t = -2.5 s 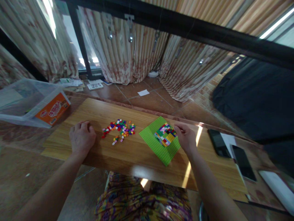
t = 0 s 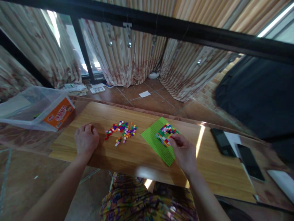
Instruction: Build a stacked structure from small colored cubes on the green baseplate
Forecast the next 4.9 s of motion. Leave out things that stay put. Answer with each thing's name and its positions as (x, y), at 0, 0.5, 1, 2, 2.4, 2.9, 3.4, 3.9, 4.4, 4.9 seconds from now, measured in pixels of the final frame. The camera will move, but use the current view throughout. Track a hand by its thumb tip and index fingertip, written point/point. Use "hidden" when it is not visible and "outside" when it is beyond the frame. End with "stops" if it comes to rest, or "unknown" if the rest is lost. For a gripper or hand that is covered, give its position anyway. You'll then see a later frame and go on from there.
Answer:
small dark red cube: hidden hidden hidden hidden hidden hidden (138, 138) (171, 131) (168, 131) hidden
right hand: (170, 138)/(169, 138) (173, 131)/(172, 131) (172, 131)/(172, 130) (143, 141)/(139, 141) (126, 132)/(123, 133) (120, 134)/(120, 136) (140, 139)/(137, 140) (174, 131)/(173, 132) (170, 130)/(170, 130) (169, 130)/(171, 129)

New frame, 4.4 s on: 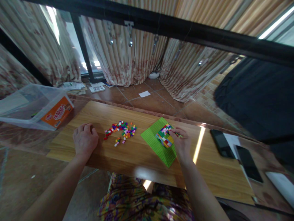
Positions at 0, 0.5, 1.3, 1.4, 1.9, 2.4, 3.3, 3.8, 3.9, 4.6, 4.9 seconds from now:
small red cube: hidden hidden hidden hidden hidden (123, 134) (151, 136) (174, 133) (173, 132) stops
right hand: (170, 130)/(170, 131) (169, 131)/(171, 130) (132, 135)/(129, 136) (127, 133)/(124, 134) (112, 133)/(110, 132) (124, 135)/(120, 135) (152, 136)/(152, 135) (176, 135)/(174, 134) (175, 134)/(172, 133) (171, 133)/(171, 133) (171, 132)/(171, 132)

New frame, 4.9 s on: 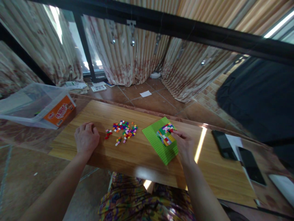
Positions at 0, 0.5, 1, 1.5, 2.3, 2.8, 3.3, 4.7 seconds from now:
right hand: (172, 133)/(172, 132) (172, 132)/(174, 131) (171, 131)/(174, 131) (171, 130)/(173, 129) (164, 142)/(174, 125) (147, 139)/(145, 137) (130, 140)/(127, 142) (173, 130)/(171, 132)

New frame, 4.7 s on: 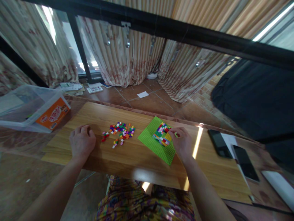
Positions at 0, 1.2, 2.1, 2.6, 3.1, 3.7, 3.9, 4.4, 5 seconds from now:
small yellow cube: hidden hidden hidden (129, 135) (170, 134) (171, 131) (172, 131) (172, 132) (170, 132)
right hand: (170, 130)/(169, 132) (168, 130)/(169, 128) (136, 139)/(130, 139) (133, 138)/(127, 137) (170, 137)/(168, 135) (172, 131)/(170, 133) (173, 132)/(172, 132) (173, 133)/(171, 133) (171, 133)/(170, 133)

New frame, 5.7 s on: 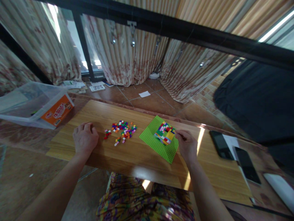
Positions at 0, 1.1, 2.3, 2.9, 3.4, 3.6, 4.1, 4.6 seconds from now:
small orange cube: hidden hidden hidden hidden (133, 124) (130, 126) (172, 133) (169, 130)
right hand: (177, 133)/(174, 133) (174, 131)/(172, 128) (170, 129)/(170, 128) (144, 127)/(140, 127) (133, 125)/(133, 127) (133, 126)/(129, 127) (172, 134)/(170, 134) (171, 131)/(168, 131)

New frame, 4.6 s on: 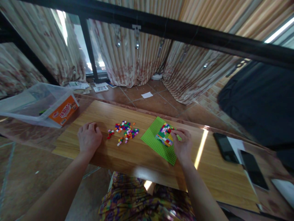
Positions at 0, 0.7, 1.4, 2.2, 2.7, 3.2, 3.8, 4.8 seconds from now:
small pale pink cube: hidden hidden hidden (125, 136) (129, 135) (177, 134) (173, 130) hidden
right hand: (174, 132)/(171, 132) (171, 131)/(174, 128) (173, 135)/(172, 133) (126, 135)/(126, 137) (131, 136)/(128, 138) (178, 135)/(176, 135) (175, 133)/(172, 132) (174, 131)/(173, 128)

